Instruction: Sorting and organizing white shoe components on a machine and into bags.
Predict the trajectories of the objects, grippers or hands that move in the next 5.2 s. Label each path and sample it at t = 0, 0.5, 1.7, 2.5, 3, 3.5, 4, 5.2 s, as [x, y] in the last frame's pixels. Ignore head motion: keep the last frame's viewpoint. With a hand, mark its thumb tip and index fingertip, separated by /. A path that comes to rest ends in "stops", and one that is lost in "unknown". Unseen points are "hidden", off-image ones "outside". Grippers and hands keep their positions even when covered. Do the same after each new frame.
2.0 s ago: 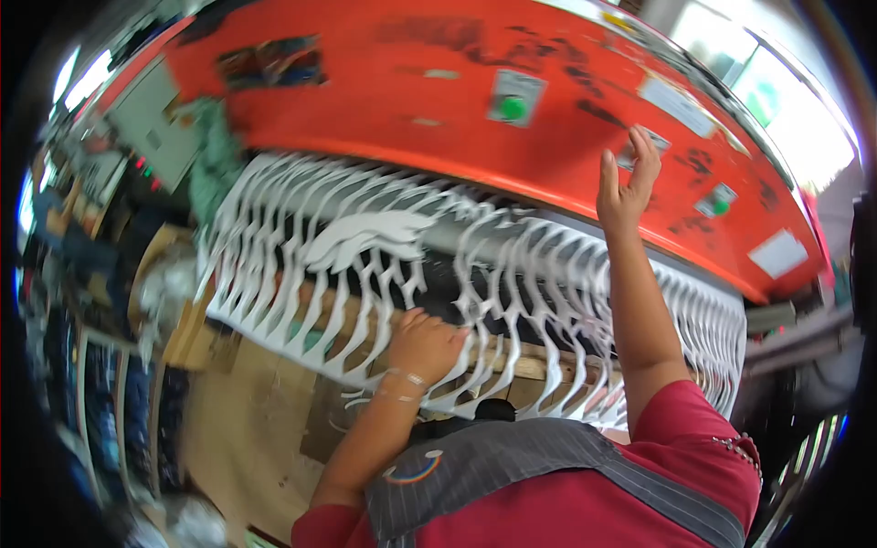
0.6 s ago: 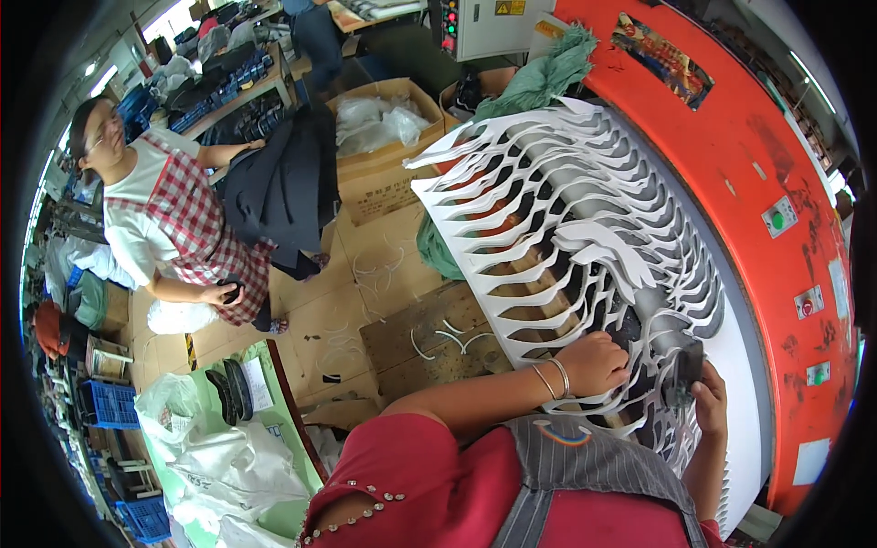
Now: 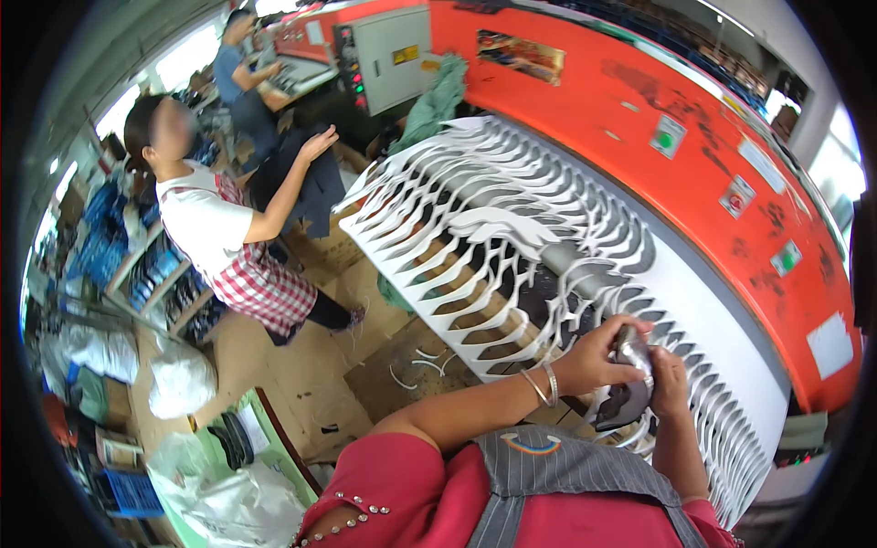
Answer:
curved metal cutting die: [629, 379] [628, 403] [709, 342] [698, 313] [685, 294] [682, 288] [679, 284] [680, 276]
bunch of curved white shoe pieces: [634, 353] [637, 397] [470, 159] [519, 254] [505, 239] stops
left hand: [635, 379]/[645, 330] [644, 422]/[645, 383] [488, 161]/[475, 136] [499, 265]/[506, 232] [560, 337]/[559, 329] [614, 417]/[634, 401] [602, 428]/[627, 401] [543, 436]/[545, 436]
right hand: [660, 350]/[635, 356] [646, 427]/[638, 383] [695, 361]/[702, 352] [692, 340]/[702, 332] [681, 314]/[692, 300] [678, 305]/[690, 291] [676, 300]/[687, 287] [678, 291]/[689, 276]

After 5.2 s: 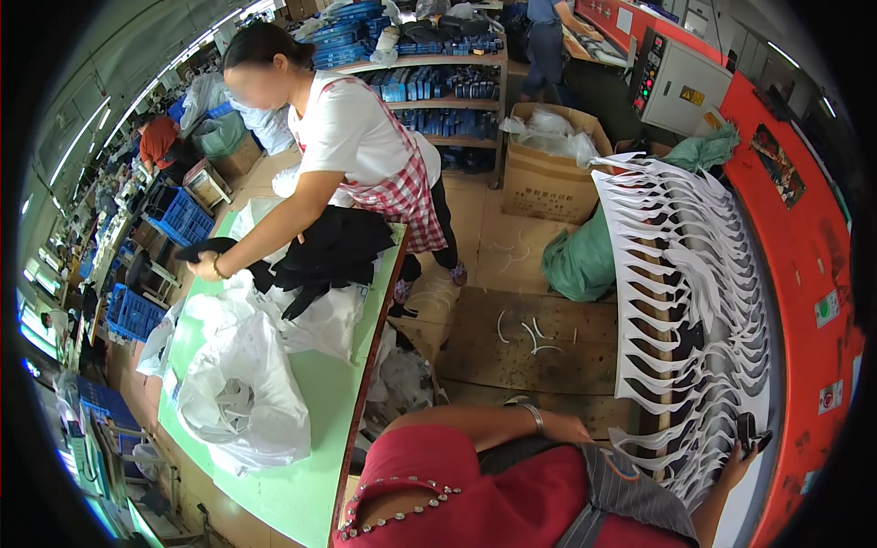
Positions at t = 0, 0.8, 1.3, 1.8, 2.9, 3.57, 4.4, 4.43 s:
curved metal cutting die: [751, 434] [750, 436] [751, 436] [754, 430] [779, 395] [782, 381] [779, 388] [779, 389]
white sheet with rows of cut-outs: [699, 349] [699, 349] [699, 349] [699, 349] [699, 349] [699, 349] [719, 402] [718, 402]
dark sliding cutting board with wooden edge: [685, 356] [685, 356] [685, 356] [685, 356] [685, 356] [685, 356] [698, 406] [696, 406]
left hand: [592, 446]/[586, 451] [461, 420]/[459, 415] [458, 421]/[454, 415] [492, 369]/[478, 369] [738, 384]/[740, 381] [727, 410]/[739, 397] stops
right hand: [741, 444]/[754, 442] [733, 448]/[748, 445] [731, 450]/[747, 448] [732, 445]/[749, 441] [734, 419]/[753, 419] [730, 414]/[745, 419] [731, 413]/[748, 414] [732, 412]/[749, 413]

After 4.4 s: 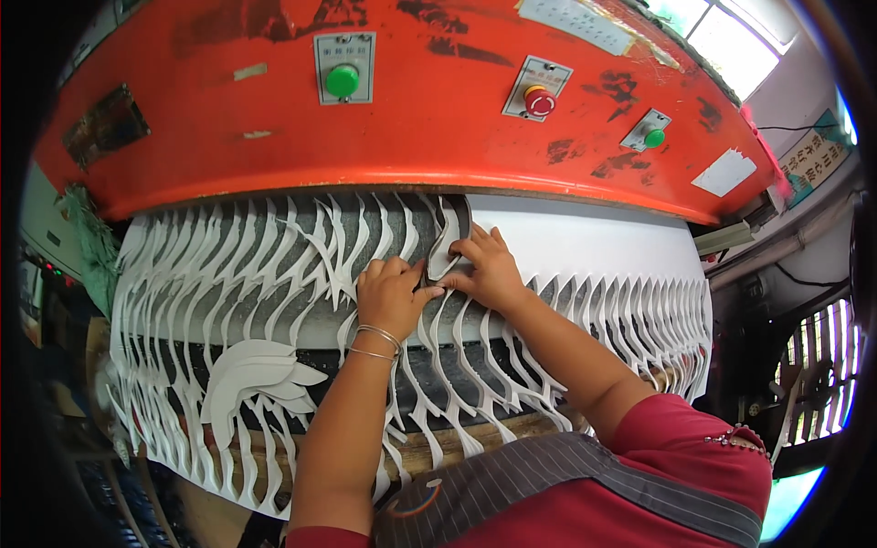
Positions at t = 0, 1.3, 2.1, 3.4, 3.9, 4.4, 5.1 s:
curved metal cutting die: [449, 237] hidden [467, 267] [487, 254] hidden hidden [467, 253]
white sheet with rows of cut-outs: [425, 321] [439, 373] [467, 356] [467, 356] [467, 356] [356, 315] [329, 468]
dark sliding cutting board with wooden edge: [425, 359] [428, 393] [453, 383] [453, 383] [453, 383] [349, 354] [336, 468]
bunch of curved white shoe pieces: hidden hidden [471, 293] [487, 259] hidden hidden hidden
left hand: [438, 292]/[422, 265] [480, 450]/[457, 455] [433, 366]/[419, 336] [348, 132]/[340, 142] [467, 439]/[445, 434] [464, 392]/[452, 387] [445, 406]/[408, 363]
right hand: [445, 282]/[454, 247] [467, 347]/[458, 319] [475, 248]/[474, 231] [656, 127]/[682, 122] [630, 131]/[660, 118] [454, 263]/[438, 225] [486, 264]/[477, 239]

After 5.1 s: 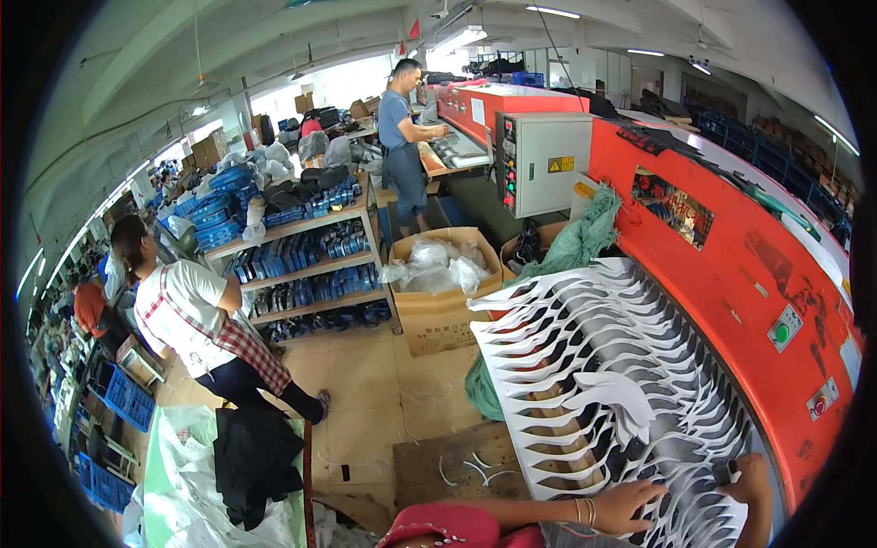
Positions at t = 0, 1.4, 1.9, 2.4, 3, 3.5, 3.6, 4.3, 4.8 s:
curved metal cutting die: [726, 474] [663, 520] [665, 527] [744, 496] hidden [754, 480] [755, 474] [753, 469] [782, 458]
bunch of curved white shoe pieces: hidden [671, 507] [654, 458] [631, 404] [654, 418] [612, 396] stops
left hand: [644, 524]/[667, 485] [667, 526]/[688, 473] [650, 544]/[687, 484] [660, 409]/[645, 401] [641, 441]/[660, 397] [701, 479]/[717, 453] [706, 491]/[720, 466] [709, 497]/[720, 479] [758, 411]/[756, 406]
right hand: [725, 490]/[736, 472] [673, 527]/[688, 492] [669, 516]/[689, 485] [774, 478]/[776, 460] outside/[745, 542] [723, 509]/[736, 499] [726, 499]/[739, 490] [718, 499]/[737, 489] unknown

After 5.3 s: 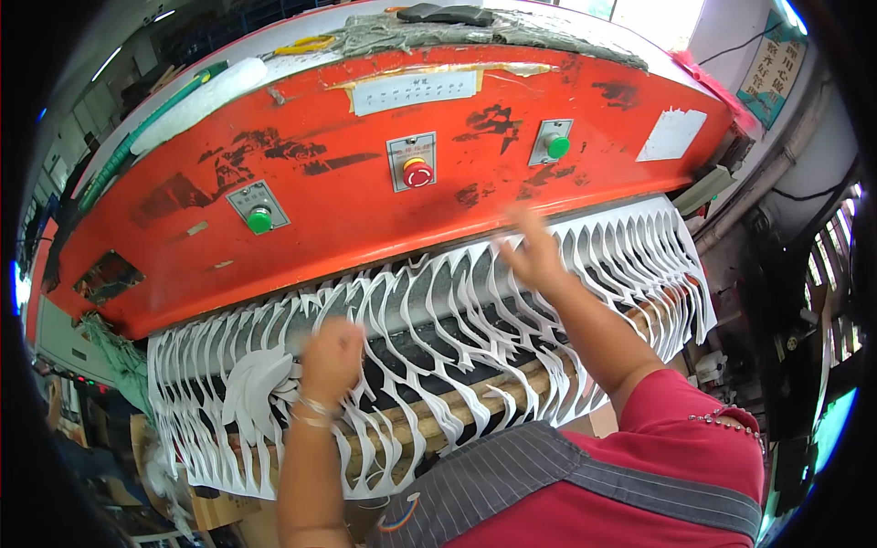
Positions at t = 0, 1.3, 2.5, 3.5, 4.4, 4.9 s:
curved metal cutting die: [415, 263] [432, 231] [442, 243] hidden [443, 340] [423, 315]
white sheet with rows of cut-outs: [425, 342] [425, 342] [425, 342] [447, 282] [340, 360] [340, 360]
dark sliding cutting board with wooden edge: [429, 370] [429, 370] [429, 370] [443, 307] [355, 378] [355, 378]
left hand: [357, 328]/[352, 338] [418, 304]/[404, 279] [272, 188]/[273, 194] [365, 388]/[352, 384] [438, 404]/[387, 334] [396, 338]/[380, 330]
right hand: [496, 246]/[504, 221] [446, 236]/[450, 230] [522, 124]/[534, 127] [378, 325]/[368, 311] [457, 381]/[428, 357] [438, 350]/[420, 316]

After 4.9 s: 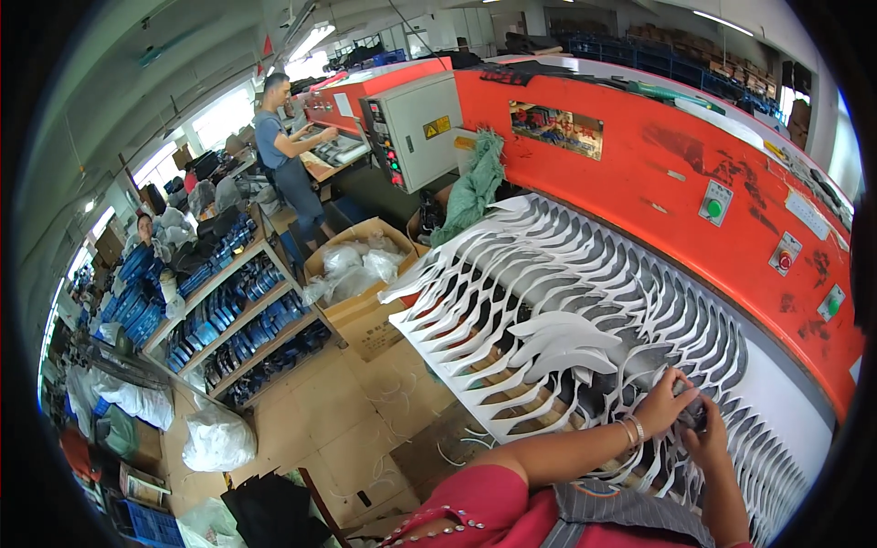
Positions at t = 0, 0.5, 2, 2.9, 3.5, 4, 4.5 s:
curved metal cutting die: [691, 407] [716, 429] [754, 367] [747, 374] hidden hidden [751, 380]
white sheet with rows of cut-outs: [644, 370] [644, 370] [644, 370] [732, 405] [739, 413] [720, 437] [715, 429]
dark sliding cutting board with wooden edge: [623, 397] [623, 397] [623, 397] [715, 428] [732, 428] [712, 454] [693, 455]
bunch of curved white shoe pieces: hidden [721, 382] [574, 394] stops
left hand: [691, 392]/[685, 380] [725, 423]/[739, 370] [730, 405]/[730, 384] [727, 404]/[725, 382] [708, 249]/[696, 262] [697, 483]/[684, 483] [675, 502]/[668, 500]
right hand: [686, 434]/[703, 398] [726, 413]/[721, 400] [746, 397]/[755, 383] [738, 400]/[752, 380] [810, 351]/[813, 359] [690, 526]/[710, 485] [748, 410]/[747, 415]

